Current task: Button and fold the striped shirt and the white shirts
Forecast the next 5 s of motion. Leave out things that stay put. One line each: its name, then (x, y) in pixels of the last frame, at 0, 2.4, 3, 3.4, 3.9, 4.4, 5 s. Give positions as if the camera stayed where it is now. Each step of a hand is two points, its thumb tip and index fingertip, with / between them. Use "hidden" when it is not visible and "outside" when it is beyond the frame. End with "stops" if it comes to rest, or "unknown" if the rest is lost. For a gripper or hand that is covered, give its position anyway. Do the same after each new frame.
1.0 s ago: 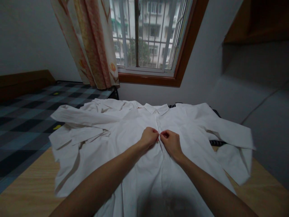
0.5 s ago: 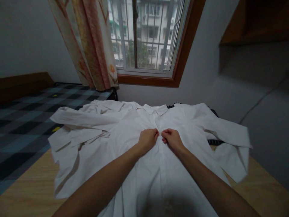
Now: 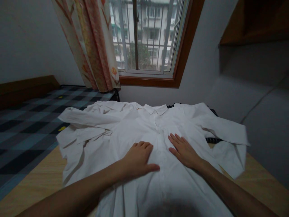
white long-sleeved button-up shirt: (163, 159) (155, 150) (152, 143) (153, 148) (155, 150) (154, 150) (158, 150)
left hand: (158, 166)/(154, 149) (93, 104)/(92, 103) (107, 102)/(106, 99) (150, 161)/(151, 144) (157, 161)/(157, 156) (143, 140)/(144, 142) (152, 142)/(152, 141)
right hand: (170, 148)/(168, 137) (205, 116)/(208, 115) (206, 112)/(207, 111) (171, 137)/(168, 126) (157, 142)/(162, 145) (150, 144)/(154, 142) (159, 141)/(158, 143)

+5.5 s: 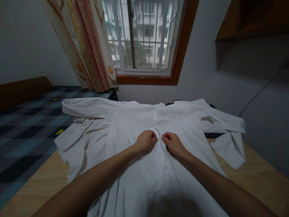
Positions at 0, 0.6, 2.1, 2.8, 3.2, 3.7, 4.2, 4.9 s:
white long-sleeved button-up shirt: (162, 148) (160, 150) (160, 150) (159, 150) (159, 151) (161, 154) (162, 159) (163, 156)
left hand: (156, 139)/(155, 141) (157, 141)/(156, 143) (157, 141)/(158, 143) (157, 138)/(158, 142) (156, 140)/(157, 141) outside/(158, 204) outside/(158, 199) outside
right hand: (162, 138)/(161, 140) (161, 136)/(159, 138) (159, 141)/(160, 138) (159, 139)/(163, 137) (160, 140)/(162, 137) outside/(173, 210) outside (174, 178)/(164, 166)

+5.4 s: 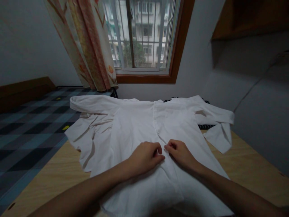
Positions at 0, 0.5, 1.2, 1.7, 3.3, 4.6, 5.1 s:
right hand: (166, 147)/(168, 152) (170, 154)/(169, 151) (171, 151)/(173, 153) (169, 153)/(169, 154) (167, 156)/(166, 159) unknown

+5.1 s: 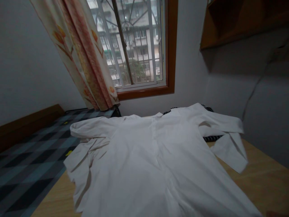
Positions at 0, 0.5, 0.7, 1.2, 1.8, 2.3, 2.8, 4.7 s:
white long-sleeved button-up shirt: hidden (157, 163) (157, 163) (155, 155) (161, 153) (161, 154) (159, 154) (152, 156)

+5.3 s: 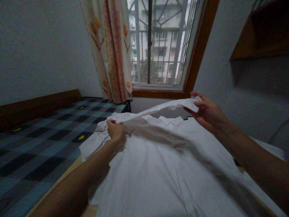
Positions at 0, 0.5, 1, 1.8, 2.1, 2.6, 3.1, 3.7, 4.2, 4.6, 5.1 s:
white long-sleeved button-up shirt: (175, 165) (177, 168) (177, 166) (177, 165) (177, 165) (177, 161) (177, 161) (175, 164) (180, 164) stops
left hand: (120, 125)/(116, 121) (142, 132)/(143, 127) (146, 140)/(144, 138) (142, 130)/(140, 123) (146, 125)/(144, 119) (153, 126)/(153, 118) (156, 128)/(152, 119) (156, 128)/(151, 121) (155, 127)/(151, 121) (169, 136)/(166, 136) (175, 158)/(173, 149)
right hand: (193, 105)/(193, 96) (197, 127)/(198, 117) (208, 175)/(206, 164) (210, 202)/(198, 184) (212, 197)/(198, 179) (199, 163)/(197, 155) (178, 190)/(170, 167) (279, 155)/(275, 160) (239, 139)/(240, 139) (234, 144)/(228, 141) (227, 129)/(227, 131)

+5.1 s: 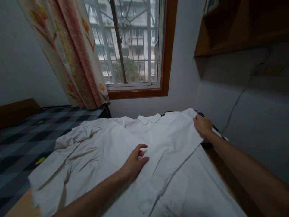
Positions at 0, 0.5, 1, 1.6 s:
left hand: (149, 160)/(148, 150) (148, 162)/(147, 153) (144, 168)/(149, 157) outside/(166, 183)
right hand: (194, 120)/(195, 121) (180, 123)/(180, 118) (175, 128)/(177, 121) (179, 126)/(181, 120)

